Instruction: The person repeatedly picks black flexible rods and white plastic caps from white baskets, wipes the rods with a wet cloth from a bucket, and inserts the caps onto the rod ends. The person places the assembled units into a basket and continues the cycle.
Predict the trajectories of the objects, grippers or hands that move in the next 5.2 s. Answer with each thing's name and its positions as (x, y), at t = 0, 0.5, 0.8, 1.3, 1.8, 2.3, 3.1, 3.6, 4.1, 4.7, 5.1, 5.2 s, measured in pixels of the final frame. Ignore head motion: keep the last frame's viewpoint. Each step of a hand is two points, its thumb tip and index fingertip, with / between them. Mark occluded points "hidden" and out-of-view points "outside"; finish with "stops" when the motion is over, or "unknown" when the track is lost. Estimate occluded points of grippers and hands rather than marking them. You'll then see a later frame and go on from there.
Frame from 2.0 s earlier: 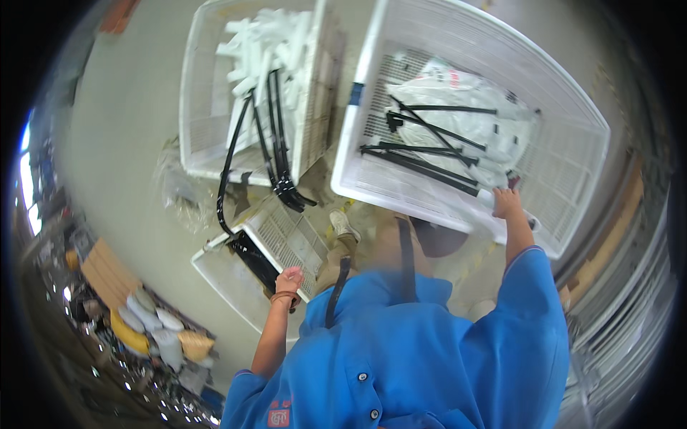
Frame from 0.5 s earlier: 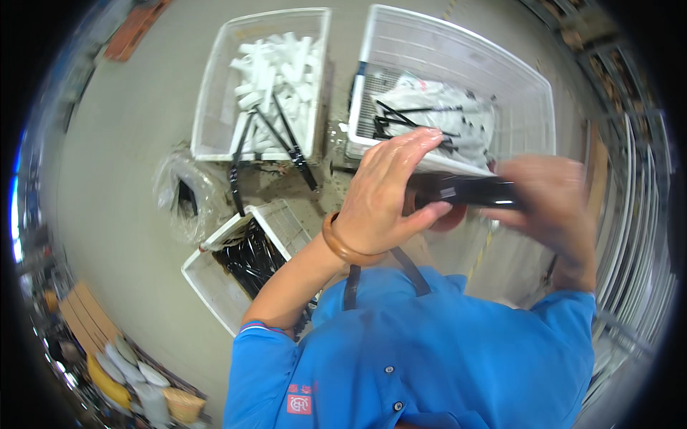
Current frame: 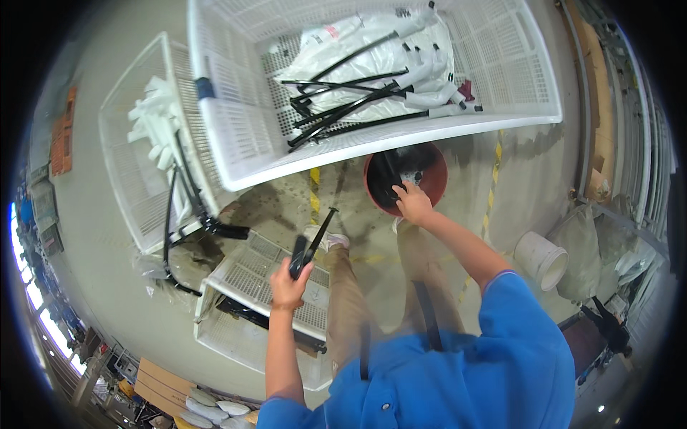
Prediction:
bent glossy black rod: (308, 255) (309, 288) (321, 273) (330, 234) (316, 220) (299, 240) (330, 239) (368, 269) (321, 235) (377, 313) (345, 339) (330, 341)
black foam grip tube: hidden hidden (403, 178) (461, 187) (528, 209) (506, 221) (501, 312) (491, 346) (595, 402) outside (245, 372) (218, 359)
left hand: (308, 265)/(295, 269) (291, 292)/(284, 295) (317, 280)/(309, 284) (360, 269)/(340, 266) (396, 332)/(361, 309) (355, 359)/(329, 342) (387, 372)/(359, 359) (423, 381)/(390, 370) (366, 407)/(350, 383) outside outside/(333, 423) outside/(311, 422)
right hand: (398, 200)/(393, 184) (396, 180)/(393, 169) (405, 182)/(401, 168) (473, 207)/(472, 181) (527, 219)/(534, 202) (509, 229)/(511, 213) (468, 322)/(473, 316) (469, 375)/(463, 350) outside/(570, 396) outside (300, 404)/(292, 399) (276, 396)/(269, 390)

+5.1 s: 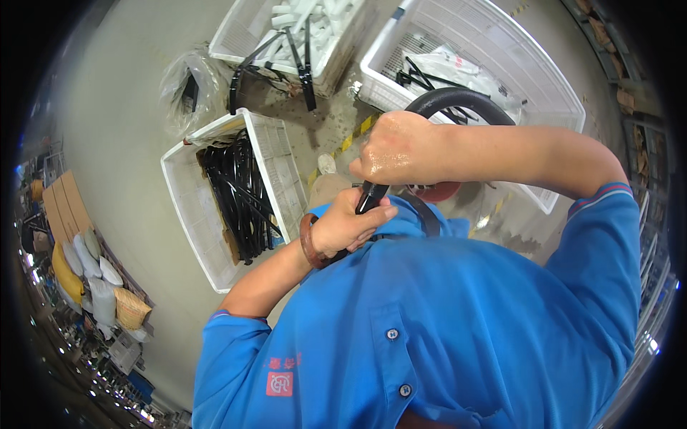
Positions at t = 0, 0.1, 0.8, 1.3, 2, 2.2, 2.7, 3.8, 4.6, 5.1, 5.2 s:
bent glossy black rod: (365, 204) (342, 195) (238, 186) (227, 139) (277, 99) (275, 105) (284, 175) (230, 148) (287, 106) (351, 80) (392, 78)
black foam grip tube: (440, 100) (417, 86) (278, 63) (259, 49) (293, 73) (285, 60) (298, 150) (249, 72) (294, 83) hidden hidden
white foam sleeve: hidden hidden hidden hidden hidden hidden hidden (323, 37) (340, 7) (458, 31) (533, 84)
left hand: (393, 212)/(385, 213) (370, 203)/(364, 203) (261, 151)/(261, 153) (250, 105)/(251, 112) (291, 90)/(283, 102) (286, 98)/(282, 107) (297, 167)/(292, 170) (247, 136)/(243, 143) (318, 104)/(305, 112) (363, 105)/(353, 91) (360, 73)/(355, 37)
right hand: (389, 170)/(384, 164) (366, 157)/(361, 151) (251, 133)/(249, 128) (263, 59)/(261, 56) (302, 73)/(298, 69) (285, 64)/(289, 68) (327, 81)/(326, 81) (306, 50)/(294, 30) (388, 14)/outside (363, 65)/(369, 60) (450, 74)/(453, 72)

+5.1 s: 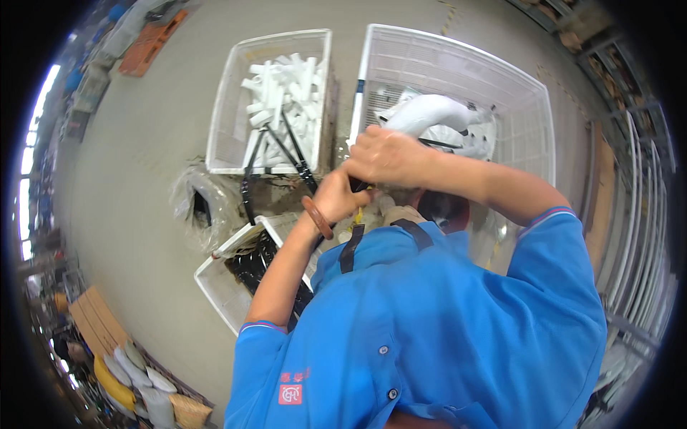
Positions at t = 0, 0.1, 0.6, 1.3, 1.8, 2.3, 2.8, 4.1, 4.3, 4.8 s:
bent glossy black rod: (356, 184) (387, 170) (463, 133) hidden hidden hidden hidden hidden hidden hidden
bent glossy black rod: (295, 145) (295, 145) (295, 145) (298, 154) (317, 105) (450, 208) (386, 226) (395, 218) (403, 209) (430, 195)
black foam grip tube: hidden hidden hidden hidden hidden hidden (442, 217) (468, 202) (488, 201) (524, 196)
white foam sleeve: (424, 112) (496, 123) (531, 160) hidden hidden hidden hidden hidden hidden hidden
left hand: (373, 201)/(359, 189) (363, 178)/(346, 145) (308, 238)/(307, 237) (353, 301)/(354, 300) (307, 283)/(306, 282) (452, 222)/(464, 179) (381, 233)/(373, 229) (408, 217)/(397, 217) (425, 211)/(409, 207) (475, 217)/(456, 205)
right hand: (363, 172)/(366, 166) (430, 148)/(432, 145) (509, 154)/(505, 144) (301, 180)/(306, 186) (335, 121)/(347, 116) (462, 219)/(479, 195) (443, 226)/(443, 220) (462, 200)/(467, 198) (484, 203)/(492, 189) (515, 200)/(521, 182)

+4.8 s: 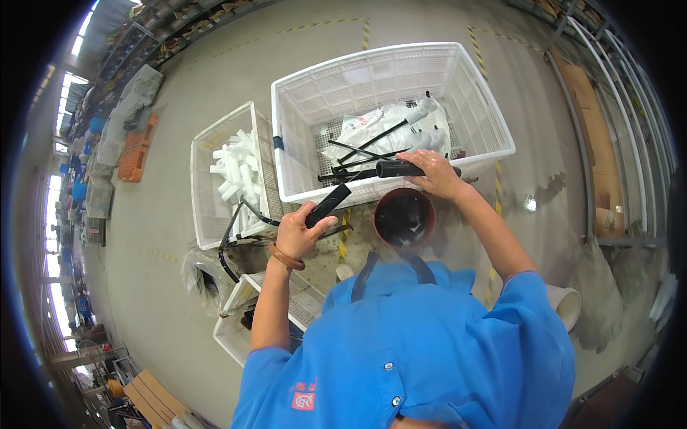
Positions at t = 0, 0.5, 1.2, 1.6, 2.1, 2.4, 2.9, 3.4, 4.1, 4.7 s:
bent glossy black rod: (318, 214) (320, 232) (340, 236) (347, 241) (339, 235) (354, 207) (349, 202) (359, 249) (333, 281) (252, 319)
black foam grip tube: (416, 168) (403, 178) (409, 201) (406, 209) (390, 195) (435, 148) (457, 124) (396, 175) (341, 237) (229, 236)
left hand: (335, 218)/(320, 215) (335, 235)/(323, 233) (348, 239)/(335, 237) (346, 247)/(338, 241) (355, 239)/(349, 215) (350, 250)/(353, 227) (340, 233)/(342, 233) (379, 262)/(371, 271) (347, 277)/(339, 279) (254, 289)/(254, 291)
right hand: (409, 178)/(400, 156) (397, 190)/(379, 168) (393, 217)/(378, 207) (389, 228)/(380, 214) (361, 224)/(348, 213) (426, 172)/(426, 146) (433, 133)/(431, 117) (386, 204)/(379, 195) (351, 258)/(346, 244) (238, 279)/(234, 279)

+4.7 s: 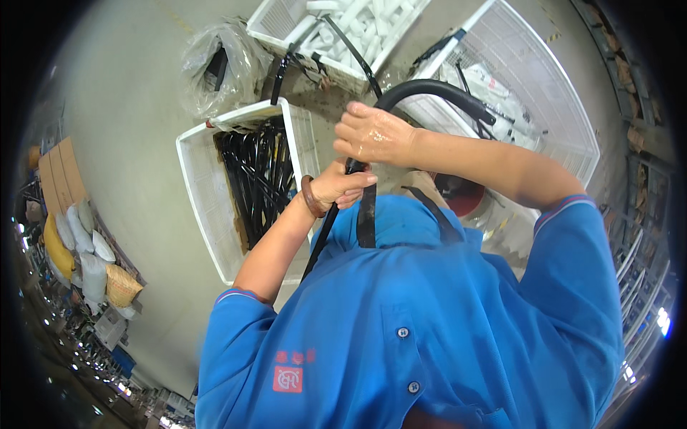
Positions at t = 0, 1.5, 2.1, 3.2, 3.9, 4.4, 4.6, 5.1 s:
bent glossy black rod: (335, 209) (331, 173) (299, 163) (277, 156) (377, 139) (419, 119) (463, 104) (504, 134)
black foam grip tube: (406, 90) (343, 132) (288, 126) (280, 45) hidden hidden hidden hidden
white foam sleeve: hidden hidden (386, 37) (432, 34) (437, 33) (514, 82) (571, 144) (562, 201)
left hand: (375, 178)/(366, 177) (344, 168)/(341, 168) (295, 153)/(310, 159) (293, 133)/(295, 141) (417, 124)/(404, 117) (428, 132)/(415, 115) (469, 93)/(470, 66) (319, 157)/(317, 158)
right hand: (357, 144)/(352, 139) (360, 59)/(362, 58) (382, 39)/(378, 36) (488, 53)/(488, 31) (433, 34)/(430, 26) (447, 106)/(446, 100) (519, 124)/(521, 121) (537, 176)/(539, 169)

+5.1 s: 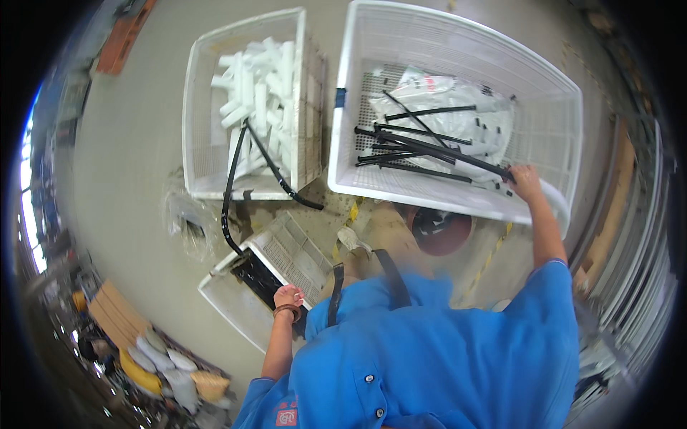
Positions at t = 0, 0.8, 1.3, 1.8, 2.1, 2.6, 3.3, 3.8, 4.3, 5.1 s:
bent glossy black rod: (276, 172) (272, 168) (348, 364) (361, 264) (361, 265) (361, 268) (383, 263) (409, 273) (431, 305) (439, 326)
black foam grip tube: hidden hidden hidden hidden hidden hidden (448, 229) (497, 272) (527, 295) (516, 335)
left hand: (293, 285)/(293, 285) (337, 328)/(339, 326) (323, 332)/(305, 318) (359, 271)/(355, 267) (347, 268)/(342, 267) (344, 281)/(340, 277) (387, 257)/(378, 259) (428, 293)/(420, 280) (453, 341)/(446, 318) (453, 345)/(446, 338)
right hand: (512, 183)/(512, 172) (293, 197)/(305, 195) (378, 380)/(395, 374) (445, 271)/(448, 264) (427, 224)/(433, 219) (417, 226)/(420, 229) (451, 222)/(452, 218) (484, 271)/(493, 259) (509, 298)/(521, 288) (495, 347)/(492, 330)

